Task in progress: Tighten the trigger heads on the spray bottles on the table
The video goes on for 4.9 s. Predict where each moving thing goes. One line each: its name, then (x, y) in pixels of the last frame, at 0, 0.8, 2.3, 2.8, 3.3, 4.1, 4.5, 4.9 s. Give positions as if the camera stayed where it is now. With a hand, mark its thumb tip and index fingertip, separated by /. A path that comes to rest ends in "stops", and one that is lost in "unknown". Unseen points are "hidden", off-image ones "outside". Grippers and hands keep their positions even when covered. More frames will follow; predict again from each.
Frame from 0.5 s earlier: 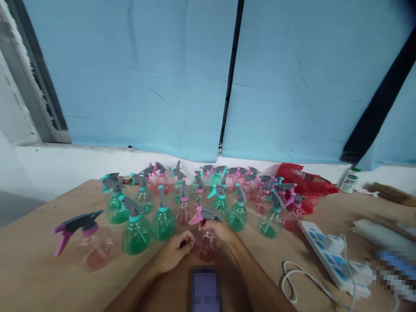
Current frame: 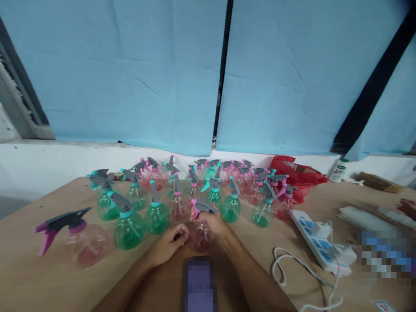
pink spray bottle with grey trigger head: (202, 232) (202, 232) (238, 224) stops
pink spray bottle with grey trigger head: (85, 239) (85, 239) (85, 239) (85, 239) (135, 262) (201, 232) stops
left hand: (189, 234)/(187, 240) (189, 234)/(187, 241) (187, 245)/(186, 251) (68, 223)/(68, 209) (136, 253)/(150, 236) (185, 211)/(188, 199) (180, 234)/(182, 234) (181, 234)/(182, 240)
right hand: (196, 216)/(190, 216) (197, 213)/(193, 209) (212, 220)/(203, 212) (199, 233)/(187, 227) (187, 242)/(181, 220) (193, 222)/(191, 214) (197, 217)/(196, 216) (198, 215)/(197, 213)

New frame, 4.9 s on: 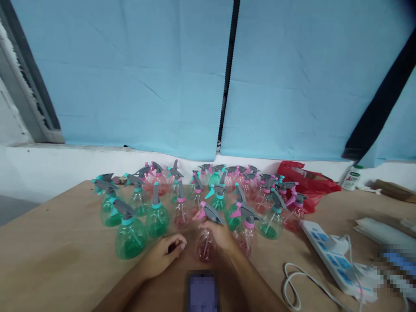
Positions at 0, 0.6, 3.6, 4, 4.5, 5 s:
pink spray bottle with grey trigger head: (206, 239) (206, 242) (106, 267) stops
green spray bottle with grey trigger head: (130, 234) (130, 234) (198, 228) (204, 237) stops
right hand: (202, 223)/(201, 222) (201, 229)/(200, 228) (198, 195)/(204, 189) (197, 218)/(194, 207) (197, 218)/(193, 215) (197, 216)/(191, 214)

